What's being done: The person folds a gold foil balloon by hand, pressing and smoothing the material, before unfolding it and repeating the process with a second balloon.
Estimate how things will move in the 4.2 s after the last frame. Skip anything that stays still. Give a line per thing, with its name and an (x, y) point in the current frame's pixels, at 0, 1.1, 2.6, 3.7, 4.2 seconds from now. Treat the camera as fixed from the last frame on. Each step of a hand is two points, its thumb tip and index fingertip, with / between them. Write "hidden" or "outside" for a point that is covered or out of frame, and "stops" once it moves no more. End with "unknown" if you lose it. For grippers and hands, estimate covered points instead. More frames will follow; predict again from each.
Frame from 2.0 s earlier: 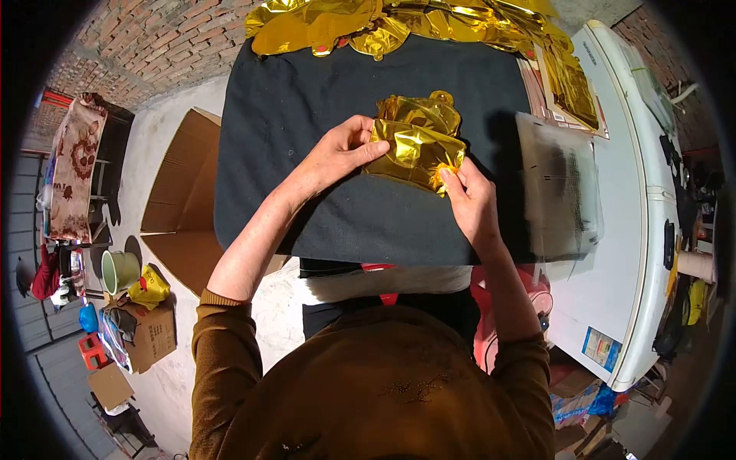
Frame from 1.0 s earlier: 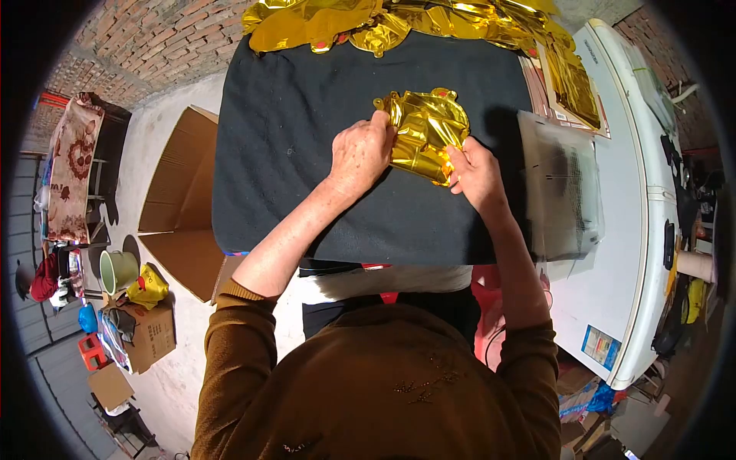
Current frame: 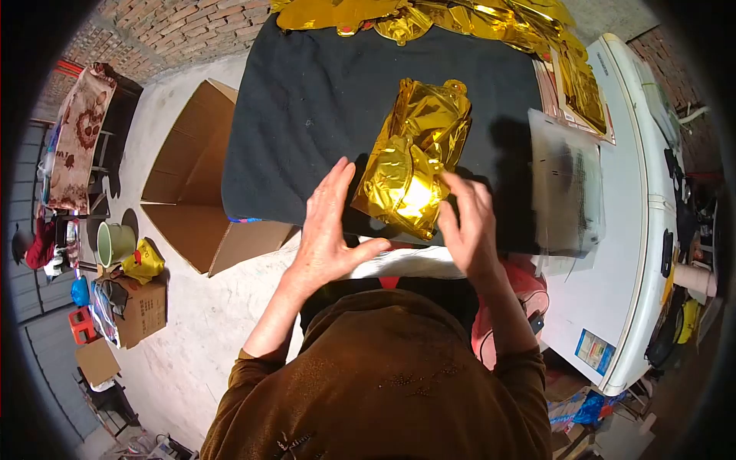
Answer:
gold foil letter A balloon: (414, 159) (394, 184) (350, 127) (352, 71) (351, 66)
left hand: (387, 246)/(346, 165) (340, 254)/(351, 247) (294, 171)/(300, 163) (276, 64)/(280, 71) (283, 58)/(278, 63)
right hand: (446, 207)/(445, 176) (463, 142)/(437, 124) (452, 115)/(446, 109) (432, 50)/(435, 55) (424, 52)/(431, 54)

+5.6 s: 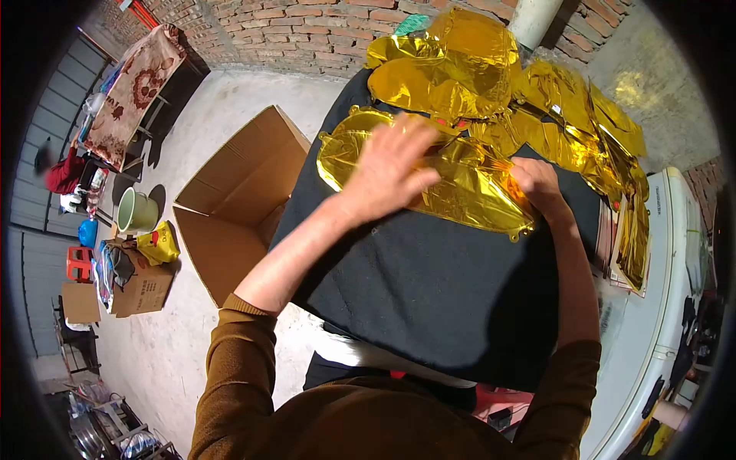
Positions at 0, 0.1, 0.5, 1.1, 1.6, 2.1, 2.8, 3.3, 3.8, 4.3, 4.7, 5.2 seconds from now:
gold foil letter A balloon: (443, 178) (431, 174) (433, 175) (439, 183) (466, 228) (449, 292) (443, 284) (456, 287) (460, 303) (460, 303) (466, 300) (486, 304)
left hand: (434, 178)/(432, 128) (396, 137)/(382, 95) (377, 137)/(368, 120) (375, 137)/(365, 134) (337, 237)/(349, 226) (349, 306)/(346, 253) (402, 302)/(385, 274) (409, 307)/(398, 295) (390, 304)/(381, 302) (377, 297)/(369, 296) (414, 318)/(402, 303) (422, 320)/(404, 313)
right hand: (512, 172)/(517, 176) (512, 173)/(518, 176) (512, 170)/(517, 175) (511, 199)/(509, 180) (557, 256)/(558, 250) (537, 333)/(546, 312) (531, 226)/(534, 210) (425, 351)/(432, 326) (509, 364)/(512, 356) (490, 362)/(497, 342) (474, 339)/(470, 328) (527, 371)/(538, 355)

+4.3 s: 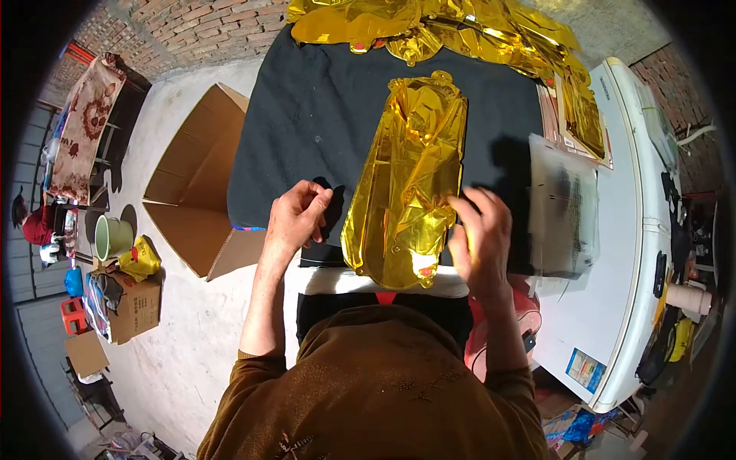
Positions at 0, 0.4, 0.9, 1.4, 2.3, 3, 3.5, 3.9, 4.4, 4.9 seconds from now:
gold foil letter A balloon: (408, 178) (414, 173) (435, 173) (429, 172) (431, 169) (427, 157) (432, 148) (431, 148) (438, 154) (443, 153)
crumpled gold foil balloon: hidden hidden hidden hidden hidden hidden hidden hidden (494, 187) (489, 167)
left hand: (329, 192)/(323, 198) (369, 203)/(354, 192) (378, 205)/(359, 203) (376, 205)/(362, 205) (373, 191)/(354, 188) (369, 162)/(351, 160) (376, 157)/(358, 151) (375, 156)/(358, 151) (371, 158)/(351, 156) (390, 138)/(385, 104)
right hand: (460, 230)/(455, 199) (435, 211)/(427, 201) (507, 240)/(511, 218) (470, 210)/(496, 180) (489, 180)/(501, 182) (487, 163)/(496, 171) (487, 149)/(497, 149) (459, 170)/(471, 146) (496, 180)/(510, 171) (469, 206)/(495, 192)

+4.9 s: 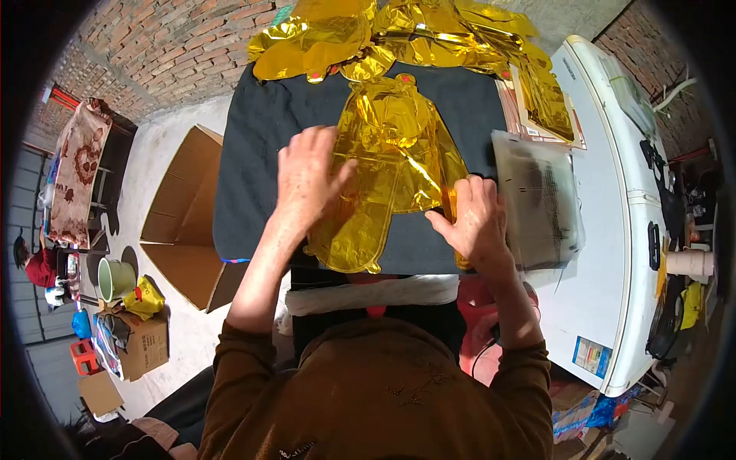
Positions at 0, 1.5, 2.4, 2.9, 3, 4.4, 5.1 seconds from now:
gold foil letter A balloon: (400, 167) (419, 146) (408, 160) stops
crumpled gold foil balloon: (446, 172) (478, 152) (479, 167) (479, 167) (479, 167) (454, 160) (476, 151)
left hand: (347, 161)/(337, 131) (426, 175)/(423, 147) (356, 121)/(339, 100) (318, 130)/(307, 109) (318, 129)/(308, 109) (285, 197)/(273, 176) (330, 107)/(325, 82)
right hand: (434, 213)/(456, 195) (452, 195)/(449, 171) (445, 180)/(442, 154) (448, 177)/(443, 151) (452, 175)/(450, 150) (467, 156)/(479, 137) (490, 127)/(490, 129)

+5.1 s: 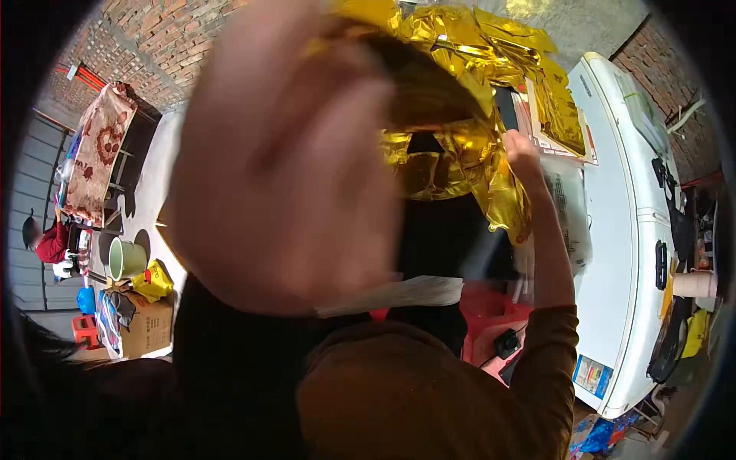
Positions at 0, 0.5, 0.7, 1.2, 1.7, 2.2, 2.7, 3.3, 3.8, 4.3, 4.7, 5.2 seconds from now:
crumpled gold foil balloon: (489, 161) (475, 148) (471, 169) (543, 159) (565, 226) (558, 227) (362, 169) stops
left hand: (345, 95)/(341, 74) (303, 233)/(298, 221) (303, 231)/(279, 203) (355, 257)/(360, 247) (385, 275)/(392, 264) (411, 288)/(419, 275) (410, 287)/(418, 275) (372, 273)/(376, 269) (356, 137)/(353, 132) (303, 220)/(308, 210) (302, 228)/(308, 218) (307, 224)/(316, 218)
right hand: (503, 137)/(504, 140) (494, 146)/(497, 148) (488, 166)/(488, 171) (590, 167)/(582, 155) (615, 231)/(601, 218) (603, 239)/(591, 227) (564, 224)/(552, 222) (459, 214)/(458, 210) (421, 233)/(415, 216) (412, 241)/(414, 226) (417, 233)/(423, 200) (414, 237)/(397, 232)

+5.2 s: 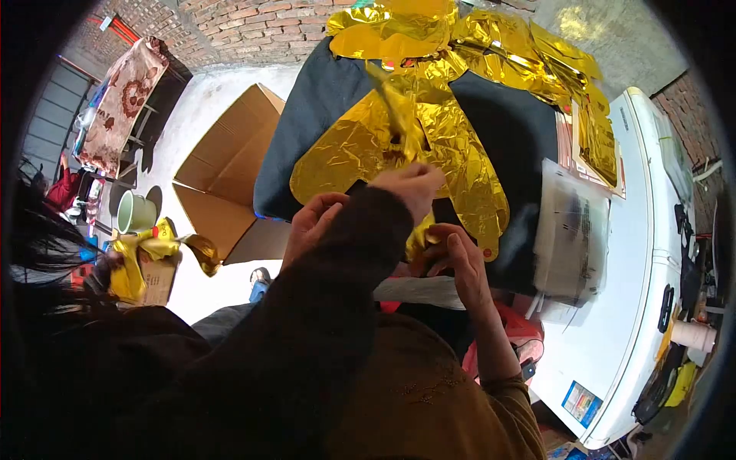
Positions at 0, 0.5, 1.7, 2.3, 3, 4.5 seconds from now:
right hand: (448, 236)/(430, 228) (446, 246)/(438, 238) (483, 243)/(487, 239) (481, 234)/(489, 220) (480, 237)/(491, 219) unknown

